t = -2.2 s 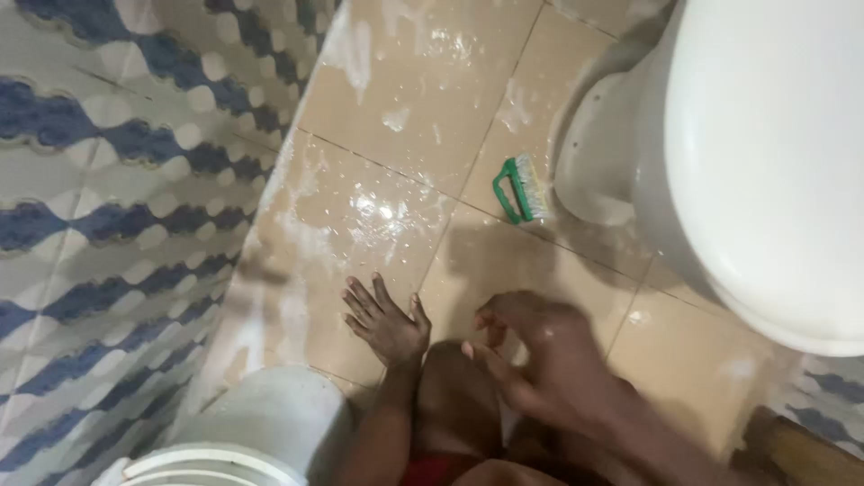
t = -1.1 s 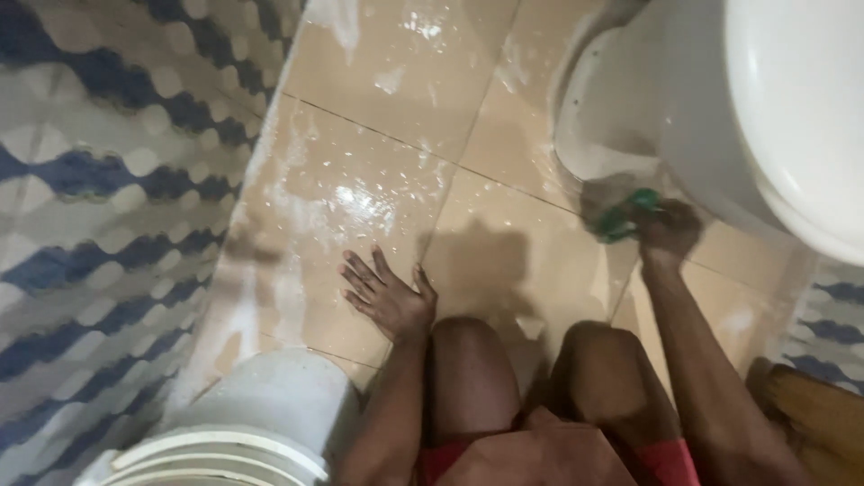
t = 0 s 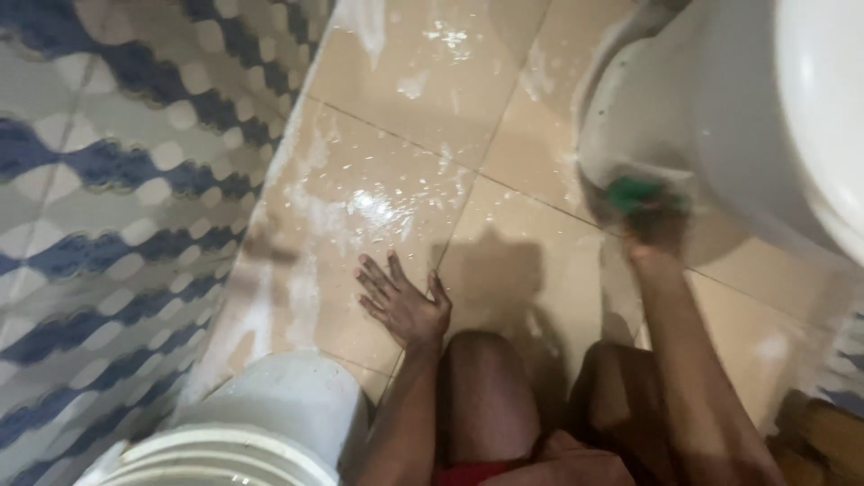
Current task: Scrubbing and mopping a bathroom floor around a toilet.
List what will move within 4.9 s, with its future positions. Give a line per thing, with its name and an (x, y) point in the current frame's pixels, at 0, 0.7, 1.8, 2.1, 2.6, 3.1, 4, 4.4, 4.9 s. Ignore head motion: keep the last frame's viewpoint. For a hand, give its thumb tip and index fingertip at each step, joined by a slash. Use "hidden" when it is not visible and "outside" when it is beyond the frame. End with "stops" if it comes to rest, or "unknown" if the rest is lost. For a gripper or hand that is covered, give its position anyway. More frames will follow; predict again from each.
green scrub brush: (640, 196) (642, 142) (648, 205) (680, 213) (674, 199) (666, 193) (648, 180) (580, 153) (578, 136)
right hand: (677, 192)/(667, 185) (658, 158)/(647, 158) (686, 199)/(675, 192) (683, 203)/(669, 198) (685, 194)/(667, 191) (676, 208)/(654, 204) (667, 192)/(650, 188) (566, 166)/(574, 162) (570, 175)/(578, 165)

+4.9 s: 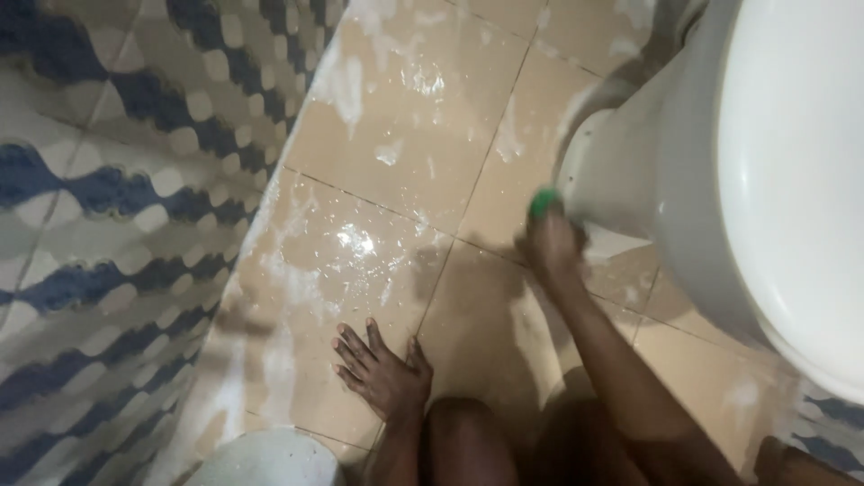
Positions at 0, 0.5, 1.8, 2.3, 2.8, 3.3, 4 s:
green scrub brush: (544, 207) hidden (644, 313) (465, 246) (662, 215) outside outside
left hand: (409, 340)/(365, 320) (405, 341)/(359, 323) (409, 340)/(363, 321) (406, 342)/(359, 326) (412, 340)/(367, 322) (584, 232)/(571, 230) (432, 214)/(384, 191)
right hand: (539, 240)/(546, 229) (654, 265)/(650, 265) (585, 314)/(589, 291) (457, 271)/(457, 254) (719, 305)/(725, 306) outside outside

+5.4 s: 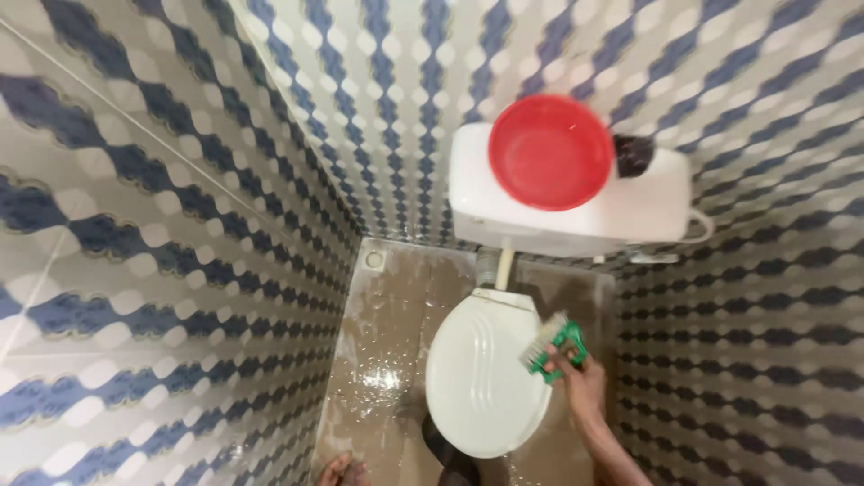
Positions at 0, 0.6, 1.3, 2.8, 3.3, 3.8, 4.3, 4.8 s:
green scrub brush: (555, 347) (620, 186) (539, 132) (628, 223) outside (789, 334) (824, 320) (756, 348)
left hand: (360, 452)/(357, 441) (439, 455)/(427, 430) outside (449, 470)/(438, 447) (707, 341)/(683, 313) (836, 335)/(810, 317) (856, 322)/(824, 308) (778, 348)/(761, 336)
right hand: (553, 350)/(555, 351) (636, 176)/(629, 187) (548, 117)/(553, 124) (652, 206)/(631, 214) outside (809, 280)/(762, 290) unknown

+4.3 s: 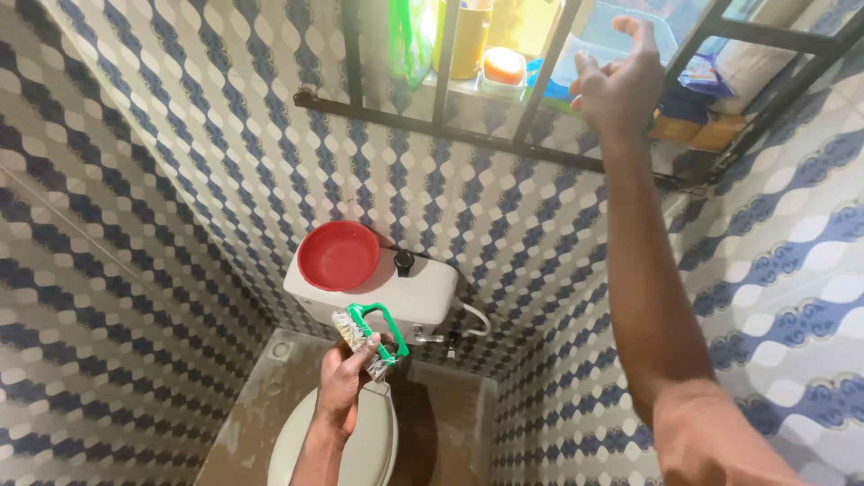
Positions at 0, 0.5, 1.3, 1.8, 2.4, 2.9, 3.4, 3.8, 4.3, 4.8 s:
green scrub brush: (370, 337) (338, 354) (269, 472) outside outside outside outside outside outside (330, 474)
clear plastic container: (614, 49) (648, 31) (331, 353) (292, 429) outside outside (329, 417) (392, 394) (426, 411) (430, 423)
left hand: (375, 337)/(383, 335) (345, 351)/(353, 350) (280, 470)/(279, 459) outside outside outside outside outside outside (340, 479)/outside
right hand: (582, 51)/(611, 22) (687, 14)/(662, 23) (353, 391)/(363, 376) (318, 433)/(314, 390) outside outside (351, 430)/(345, 420) (413, 404)/(406, 389) (447, 414)/(441, 404) (451, 425)/(443, 416)

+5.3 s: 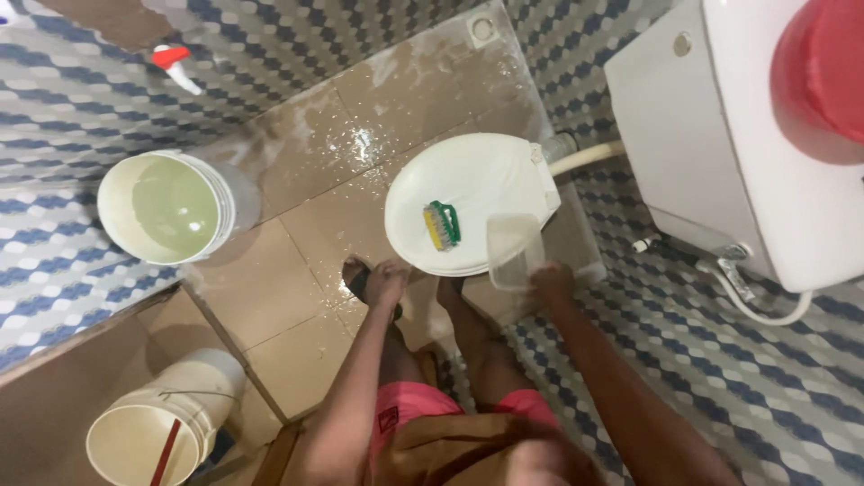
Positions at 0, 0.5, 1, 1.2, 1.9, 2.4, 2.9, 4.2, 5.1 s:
clear plastic container: (516, 251) (506, 219) (495, 229) (495, 229) hidden hidden hidden hidden hidden
red-handled mop: (165, 454) (165, 454) (165, 454) (165, 454) outside outside (50, 342) (122, 391) (91, 406)
left hand: (407, 270)/(396, 262) (322, 407)/(320, 410) (282, 448)/(293, 434) outside outside outside outside (190, 435)/(213, 414) (203, 401)/(206, 393)
right hand: (547, 276)/(549, 267) (517, 240)/(523, 250) (408, 288)/(402, 284) (293, 319)/(292, 312) (1, 475)/(18, 458) outside outside (231, 374)/(229, 367) (130, 453)/(122, 451)

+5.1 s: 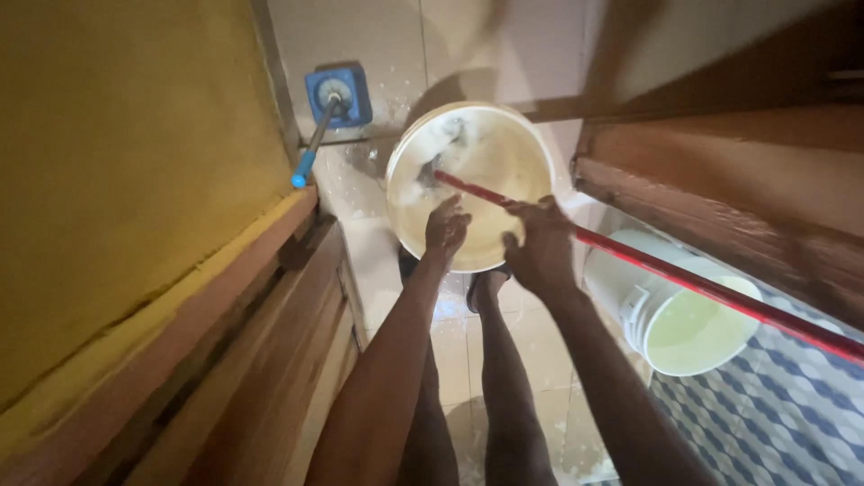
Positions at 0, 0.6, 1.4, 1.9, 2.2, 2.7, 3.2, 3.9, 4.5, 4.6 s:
red-handled mop: (614, 247) (710, 292) (859, 368) outside outside outside outside outside (535, 289) (516, 296)
left hand: (456, 212)/(454, 200) (494, 269)/(496, 256) (576, 370)/(567, 322) outside outside (692, 460)/(632, 416) (624, 349)/(604, 337) (541, 354)/(538, 321) (428, 300)/(441, 295) (447, 306)/(447, 293)
right hand: (505, 237)/(508, 213) (737, 323)/(717, 310) outside unknown

